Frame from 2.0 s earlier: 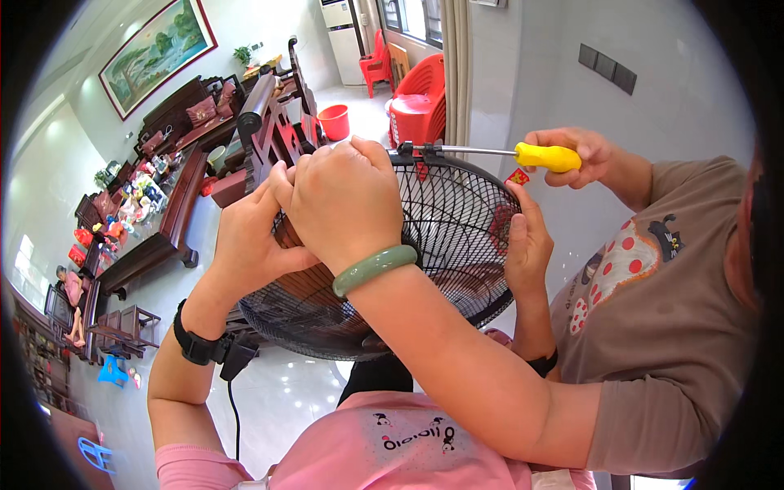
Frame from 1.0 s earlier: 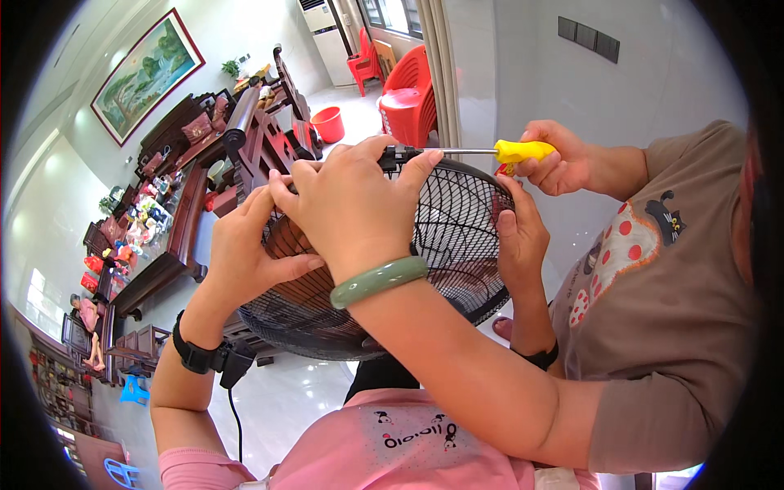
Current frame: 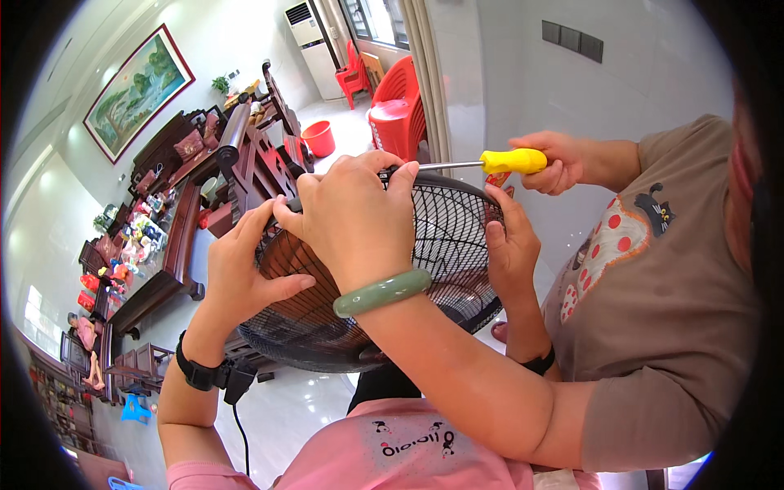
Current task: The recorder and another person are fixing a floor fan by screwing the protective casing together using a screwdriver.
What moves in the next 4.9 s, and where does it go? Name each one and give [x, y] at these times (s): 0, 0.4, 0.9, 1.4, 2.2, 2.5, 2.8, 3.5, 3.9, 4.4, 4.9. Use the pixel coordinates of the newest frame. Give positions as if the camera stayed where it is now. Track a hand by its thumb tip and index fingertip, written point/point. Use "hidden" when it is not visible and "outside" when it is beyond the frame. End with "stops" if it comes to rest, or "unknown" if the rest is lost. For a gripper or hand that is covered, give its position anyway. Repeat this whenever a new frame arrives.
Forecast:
black floor fan with wire cage: [370, 269] [357, 273] [361, 274] [366, 275] [377, 277] [378, 278] [382, 282] [383, 293] stops
left hand: [312, 281]/[277, 198] [312, 283]/[277, 204] [318, 284]/[281, 205] [312, 288]/[277, 206] [320, 291]/[283, 208] [317, 293]/[280, 210] [322, 295]/[284, 210] [325, 304]/[285, 218] [321, 307]/[280, 222] [318, 298]/[282, 213] [318, 297]/[278, 211]
right hand: [323, 201]/[339, 190] [312, 208]/[337, 189] [346, 201]/[364, 188] [302, 208]/[332, 185] [299, 205]/[339, 186] [296, 209]/[336, 186] [301, 206]/[344, 186] [317, 217]/[346, 193] [312, 216]/[344, 194] [316, 217]/[349, 190] [302, 213]/[344, 184]

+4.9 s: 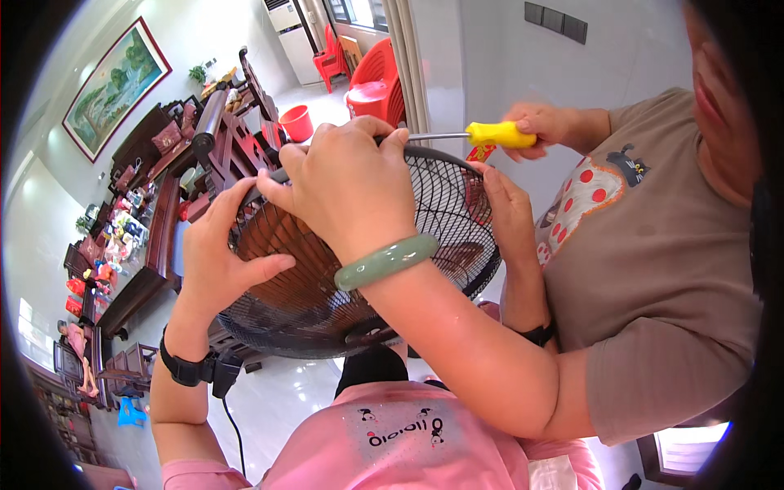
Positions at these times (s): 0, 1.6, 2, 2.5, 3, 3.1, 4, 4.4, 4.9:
black floor fan with wire cage: [358, 252] [369, 237] [345, 239] [336, 247] [344, 254] [353, 249] [368, 245] [366, 237] [362, 239]
left hand: [295, 260]/[254, 176] [273, 239]/[233, 163] [272, 235]/[238, 158] [274, 257]/[242, 178] [279, 344]/[237, 309] [307, 354]/[275, 325] [338, 354]/[334, 338] [339, 352]/[338, 334] [272, 344]/[258, 314]
right hand: [277, 175]/[318, 147] [261, 161]/[292, 137] [364, 147]/[384, 124] [529, 228]/[505, 211] [525, 227]/[504, 211] [520, 235]/[497, 219] [470, 283]/[450, 278] [471, 286]/[451, 278] [481, 289]/[462, 281]

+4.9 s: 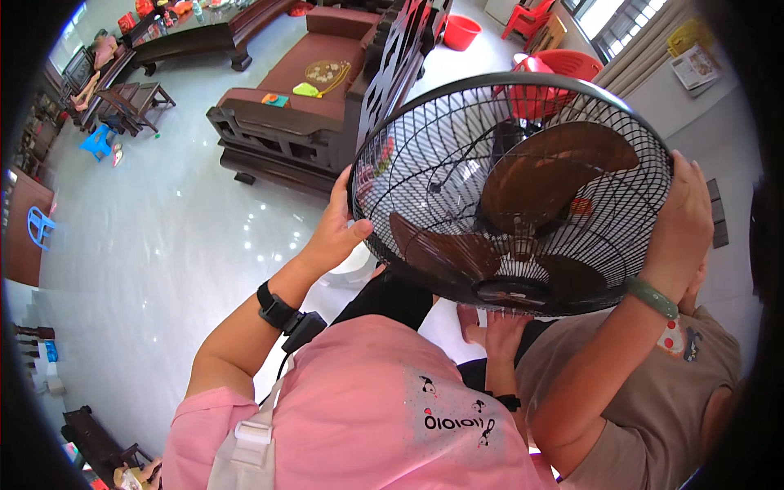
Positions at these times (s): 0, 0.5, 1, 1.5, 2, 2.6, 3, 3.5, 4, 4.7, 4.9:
black floor fan with wire cage: [514, 196] [525, 196] [564, 213] [544, 215] [543, 206] [571, 218] [575, 219] [576, 211] [565, 195] [561, 186] [559, 191]
left hand: [366, 218]/[356, 162] [442, 173]/[439, 60] [465, 155]/[454, 49] [428, 133]/[428, 37] [432, 119]/[428, 38] [444, 147]/[429, 47] [450, 157]/[431, 51] [469, 149]/[453, 49] [471, 135]/[455, 42] [466, 130]/[451, 38] [462, 134]/[449, 42]
right hand: [528, 316]/[515, 292] [620, 167]/[614, 132] [640, 173]/[631, 132] [621, 141]/[618, 110] [582, 84]/[598, 86] [647, 173]/[657, 153] [648, 183]/[664, 156] [650, 177]/[649, 133] [613, 150]/[636, 129] [650, 182]/[645, 190] [652, 185]/[646, 193]

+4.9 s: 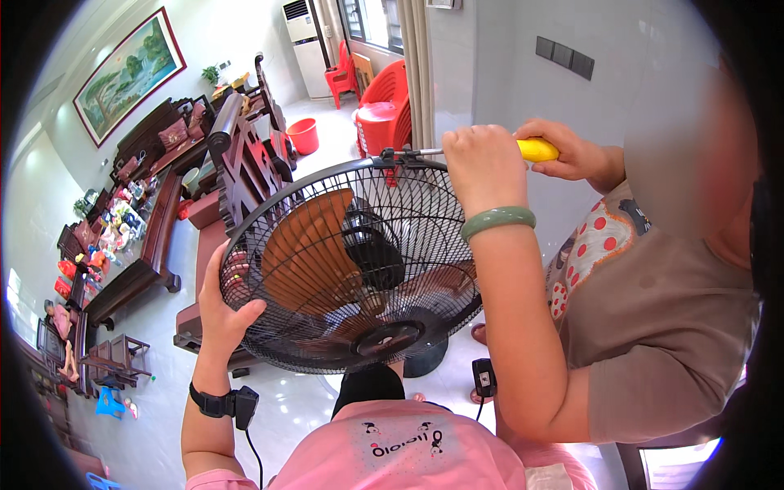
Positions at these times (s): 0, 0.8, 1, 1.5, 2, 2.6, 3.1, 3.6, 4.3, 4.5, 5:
black floor fan with wire cage: [360, 263] [356, 283] [350, 289] [353, 288] [367, 292] [372, 309] [352, 332] [364, 338] [370, 332] [369, 327] [371, 312]
left hand: [266, 300]/[227, 241] [309, 299]/[252, 219] [315, 295]/[255, 217] [321, 290]/[263, 209] [319, 298]/[261, 217] [306, 317]/[245, 233] [283, 344]/[218, 261] [286, 347]/[220, 259] [286, 343]/[223, 252] [283, 337]/[222, 246] [290, 325]/[230, 234]
right hand: [446, 155]/[452, 164] [318, 208]/[321, 198] [327, 207]/[336, 198] [356, 211]/[344, 188] [344, 229]/[334, 188] [375, 243]/[350, 219] [362, 265]/[328, 241] [378, 267]/[349, 245] [378, 258]/[379, 238] [379, 249]/[392, 246] [383, 242]/[379, 232]

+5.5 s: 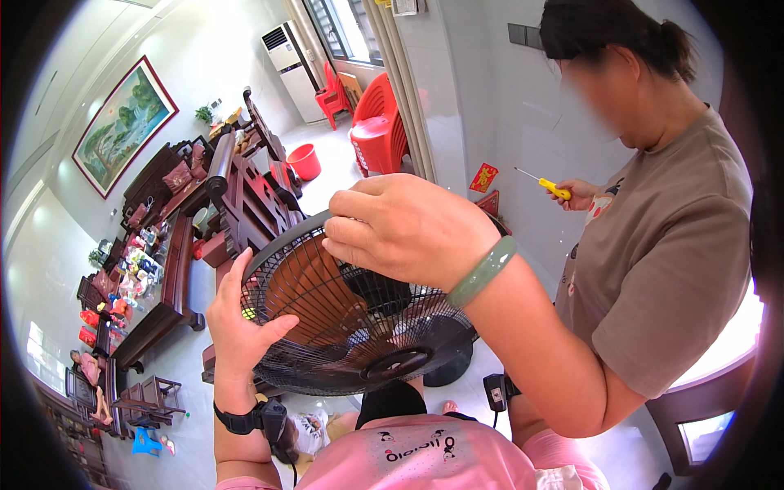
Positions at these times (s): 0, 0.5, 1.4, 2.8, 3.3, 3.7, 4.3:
black floor fan with wire cage: [368, 298] [368, 298] [375, 285] [386, 265] [381, 265] [369, 272] [357, 287]
left hand: [303, 318]/[245, 250] [307, 317]/[247, 249] [310, 308]/[253, 241] [320, 298]/[263, 231] [324, 293]/[269, 226] [319, 299]/[265, 234] [318, 311]/[260, 242]
right hand: [345, 248]/[349, 238] [373, 226]/[375, 223] [349, 249]/[360, 233] [383, 251]/[377, 224] [403, 244]/[400, 218] [405, 222]/[406, 212] [417, 224]/[418, 216]

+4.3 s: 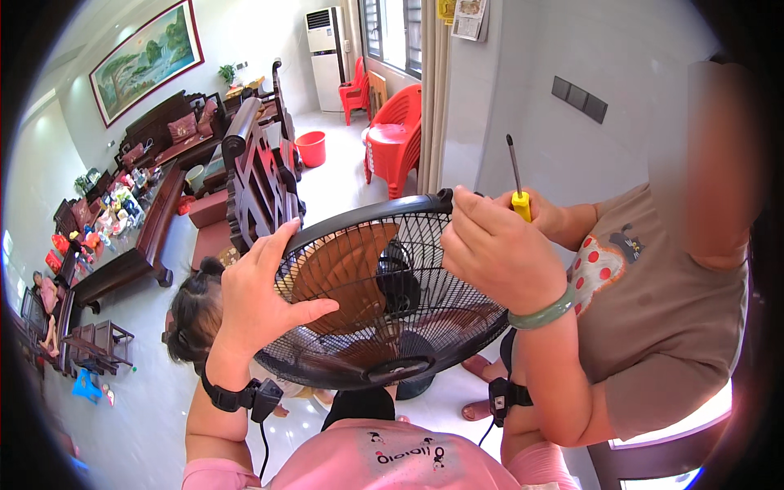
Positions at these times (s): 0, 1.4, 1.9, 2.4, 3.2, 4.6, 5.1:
black floor fan with wire cage: [387, 292] [381, 292] [391, 287] [399, 289] [403, 284] [402, 288] [391, 286]
left hand: [337, 305]/[292, 221] [337, 311]/[292, 221] [333, 311]/[292, 222] [332, 307]/[283, 215] [326, 302]/[282, 214] [240, 244]/[214, 183] [226, 223]/[211, 174]
right hand: [458, 246]/[461, 238] [471, 249]/[474, 246] [464, 243]/[474, 243] [528, 265]/[522, 246] [516, 263]/[518, 244] [488, 251]/[500, 237] [473, 240]/[486, 231]

